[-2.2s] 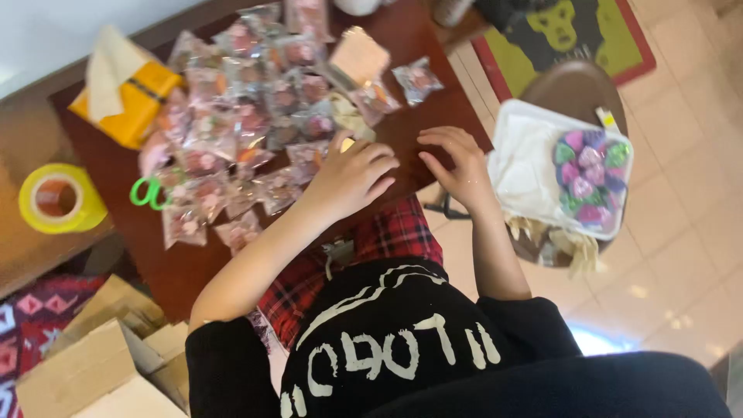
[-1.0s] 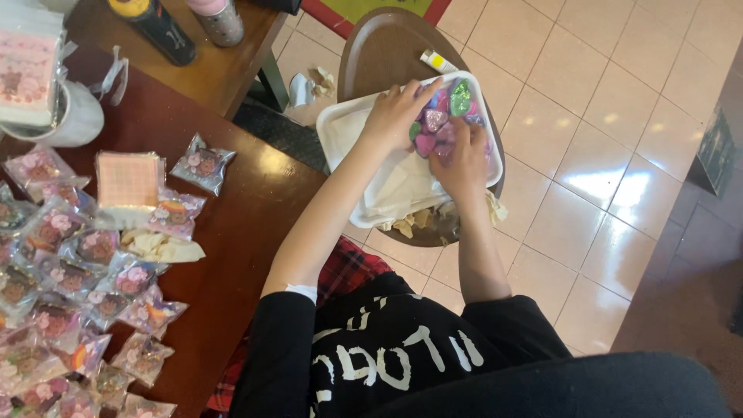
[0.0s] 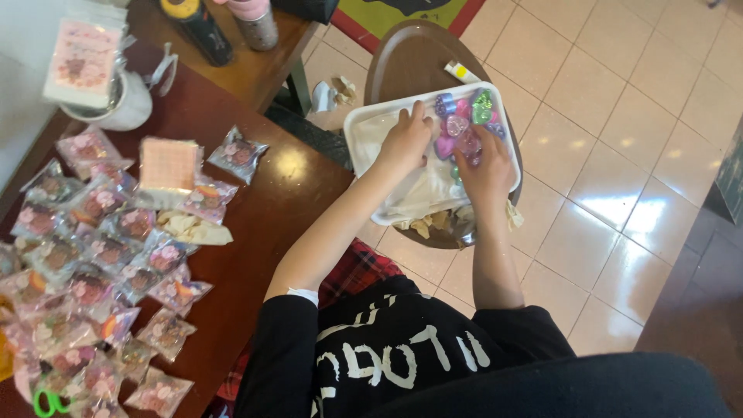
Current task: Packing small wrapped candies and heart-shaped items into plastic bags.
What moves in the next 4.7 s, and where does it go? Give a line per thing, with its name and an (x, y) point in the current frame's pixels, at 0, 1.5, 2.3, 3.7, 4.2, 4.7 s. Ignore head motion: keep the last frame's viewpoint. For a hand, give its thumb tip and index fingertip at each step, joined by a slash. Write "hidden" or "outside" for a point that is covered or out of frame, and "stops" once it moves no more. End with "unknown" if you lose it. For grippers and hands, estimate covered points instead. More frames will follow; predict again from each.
green glitter heart: hidden (190, 292) (71, 264) hidden hidden (68, 284)
crumpled cream tissue: (193, 229) (196, 174) (128, 196) (144, 209) (143, 216) (132, 159)
left hand: (417, 162)/(423, 129) (246, 275)/(201, 239) (153, 236)/(68, 238) (164, 244)/(116, 230) (159, 244)/(111, 235) (140, 258)/(89, 249)
right hand: (455, 151)/(475, 127) (206, 185)/(197, 173) (154, 194)/(152, 190) (172, 229)/(147, 217) (163, 234)/(135, 219) (148, 176)/(137, 172)

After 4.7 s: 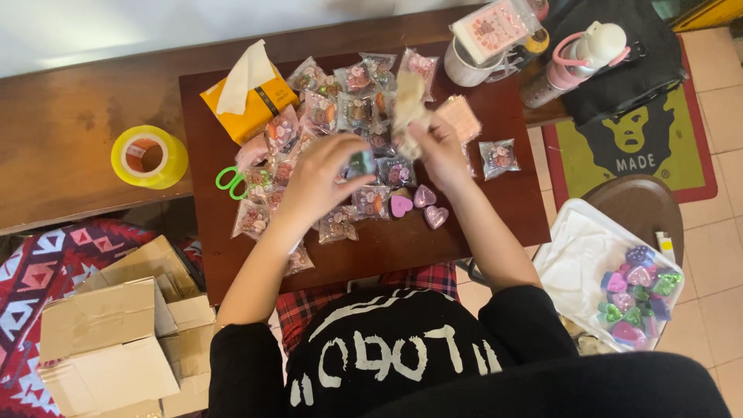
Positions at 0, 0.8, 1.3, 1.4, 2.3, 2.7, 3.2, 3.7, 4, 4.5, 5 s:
green glitter heart: (360, 164) (375, 208) (383, 232) stops
magenta heart with blue layer: (401, 206) (405, 198) (399, 171) (399, 167) (392, 152) (382, 150) (390, 160) (387, 157) (392, 160) (387, 162) (384, 159)
crumpled cream tissue: (407, 114) (417, 116) (396, 133) (392, 133) (383, 148) (400, 172) (401, 160) (399, 161) (399, 150) stops
left hand: (373, 179)/(363, 148) (405, 228)/(402, 192) (406, 194)/(393, 164) (404, 181)/(388, 158) (391, 171)/(379, 150) (399, 169)/(374, 139) (402, 178)/(383, 145) (401, 175)/(379, 142) (401, 180)/(386, 143) (396, 181)/(381, 148) (394, 175)/(378, 138)
right hand: (406, 132)/(400, 122) (416, 124)/(415, 104) (406, 139)/(397, 120) (391, 153)/(390, 126) (393, 167)/(377, 137) (406, 153)/(384, 132) (399, 153)/(391, 141) (412, 167)/(391, 137) (405, 161)/(388, 139) (403, 160)/(390, 131) (403, 152)/(394, 126)

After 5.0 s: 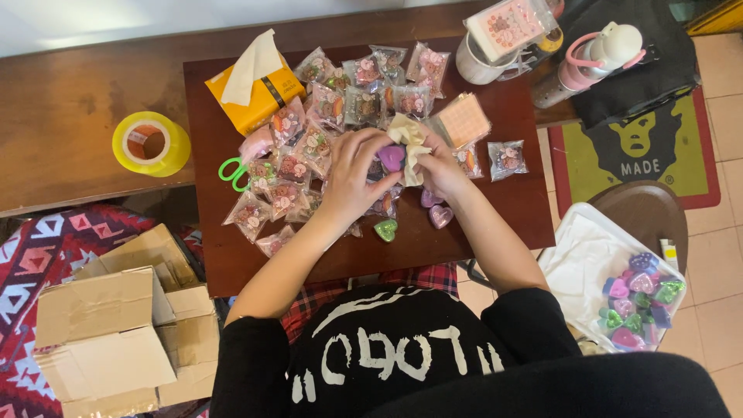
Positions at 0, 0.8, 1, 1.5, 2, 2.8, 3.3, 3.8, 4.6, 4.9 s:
magenta heart with blue layer: (391, 157) (397, 154) (399, 154) (394, 155) (415, 201) (410, 201) stops
shiny lilac heart: (430, 199) (430, 199) (430, 199) (430, 199) (430, 199) (431, 183) (384, 148) (398, 153) (387, 171) (377, 166)
crumpled cream tissue: (409, 144) (407, 140) (415, 136) (411, 130) (448, 98) (441, 98) (399, 160) (396, 165) (404, 164) (401, 170)
left hand: (401, 174)/(387, 135) (392, 167)/(375, 124) (393, 168)/(388, 133) (399, 175)/(387, 130) (412, 217)/(424, 178) (426, 196)/(427, 169) (389, 167)/(377, 137) (391, 181)/(390, 144) (401, 194)/(391, 155) (397, 185)/(380, 148)
right hand: (409, 151)/(401, 124) (414, 157)/(397, 130) (416, 152)/(405, 129) (411, 138)/(407, 117) (454, 97)/(456, 91) (449, 97)/(446, 90) (401, 157)/(385, 139) (394, 170)/(387, 134) (396, 157)/(384, 151) (394, 168)/(378, 144)

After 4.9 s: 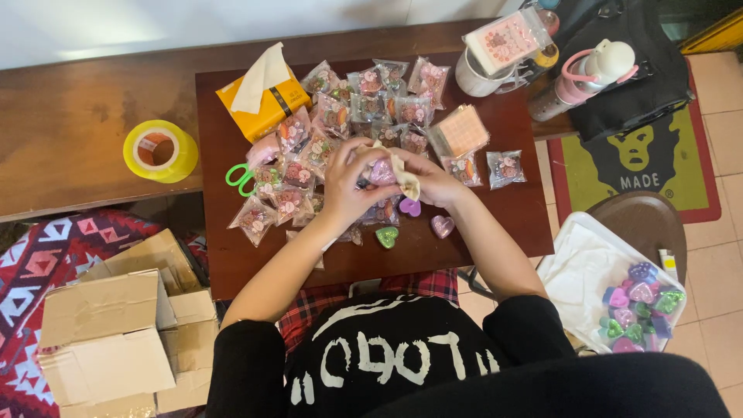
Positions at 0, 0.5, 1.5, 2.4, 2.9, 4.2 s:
shiny lilac heart: (381, 172) (391, 172) (399, 164) (429, 197) hidden (433, 201)
shiny pink heart with pale blue layer: (442, 225) (442, 225) (442, 225) (442, 225) (441, 222) (396, 168)
crumpled cream tissue: (404, 176) (412, 165) (398, 183) (450, 107) (441, 109) (410, 160)
left hand: (399, 191)/(383, 155) (402, 188)/(386, 157) (396, 187)/(386, 151) (416, 209)/(422, 183) (431, 234)/(440, 209) (405, 188)/(402, 146)
right hand: (397, 174)/(382, 151) (407, 165)/(381, 158) (401, 181)/(391, 170) (466, 97)/(441, 100) (460, 100)/(435, 101) (412, 158)/(395, 143)

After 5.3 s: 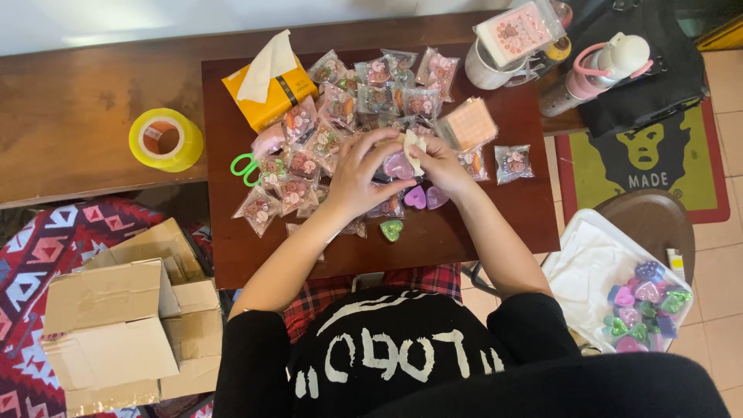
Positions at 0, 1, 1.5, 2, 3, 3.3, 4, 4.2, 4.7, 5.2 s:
shiny pink heart with pale blue layer: (398, 166) (397, 150) (398, 152) (398, 153) (404, 166) (405, 165) (411, 170) (398, 161) (431, 145) (462, 137)
crumpled cream tissue: (414, 151) (418, 143) (413, 155) (424, 139) (453, 149) (451, 154) (500, 169) stops
stack of pink checked plastic bags: (470, 124) (470, 124) (470, 124) (470, 124) (470, 124) (470, 124) (474, 121) (478, 115) stops
left hand: (413, 185)/(400, 145) (406, 171)/(390, 120) (403, 180)/(392, 118) (406, 172)/(384, 116) (410, 182)/(406, 134) (410, 182)/(407, 134) (416, 187)/(415, 147) (401, 175)/(406, 140) (429, 163)/(432, 132) (461, 161)/(462, 133)
right hand: (411, 147)/(402, 151) (412, 154)/(410, 133) (412, 164)/(408, 141) (420, 143)/(416, 129) (434, 161)/(436, 152) (439, 152)/(440, 146) (489, 116)/(498, 111) (498, 109)/(499, 96) (487, 114)/(485, 111) (506, 104)/(487, 101)

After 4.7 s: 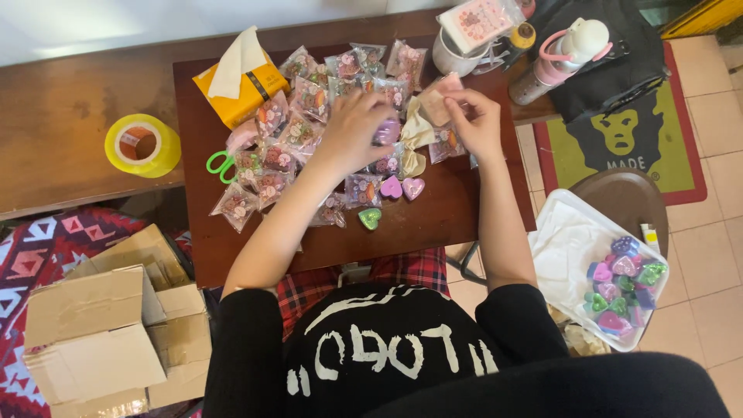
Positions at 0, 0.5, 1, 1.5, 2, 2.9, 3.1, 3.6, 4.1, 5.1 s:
shiny pink heart with pale blue layer: (387, 131) (419, 123) (417, 126) (410, 126) (352, 83) (314, 77) (328, 79) (346, 79) (362, 116) (377, 104)
stack of pink checked plastic bags: (441, 100) (440, 99) (442, 99) (438, 97) (438, 100) (449, 102) (449, 100) (455, 107) stops
single pink checked plastic bag: hidden (437, 107) (431, 107) (425, 104) (355, 47) (313, 30) (327, 33) (346, 33) (374, 84) (342, 61)
left hand: (392, 151)/(392, 120) (426, 148)/(425, 121) (424, 145)/(419, 121) (415, 149)/(414, 120) (360, 108)/(349, 65) (330, 102)/(312, 54) (343, 102)/(326, 56) (365, 101)/(346, 60) (378, 142)/(365, 105) (346, 80)/(334, 62)
right hand: (447, 100)/(446, 97) (463, 88)/(446, 87) (449, 98)/(439, 104) (449, 94)/(440, 87) (435, 114)/(440, 106) (446, 131)/(440, 102) (457, 117)/(446, 95) (391, 86)/(414, 63) (365, 133)/(370, 91) (397, 104)/(361, 98)

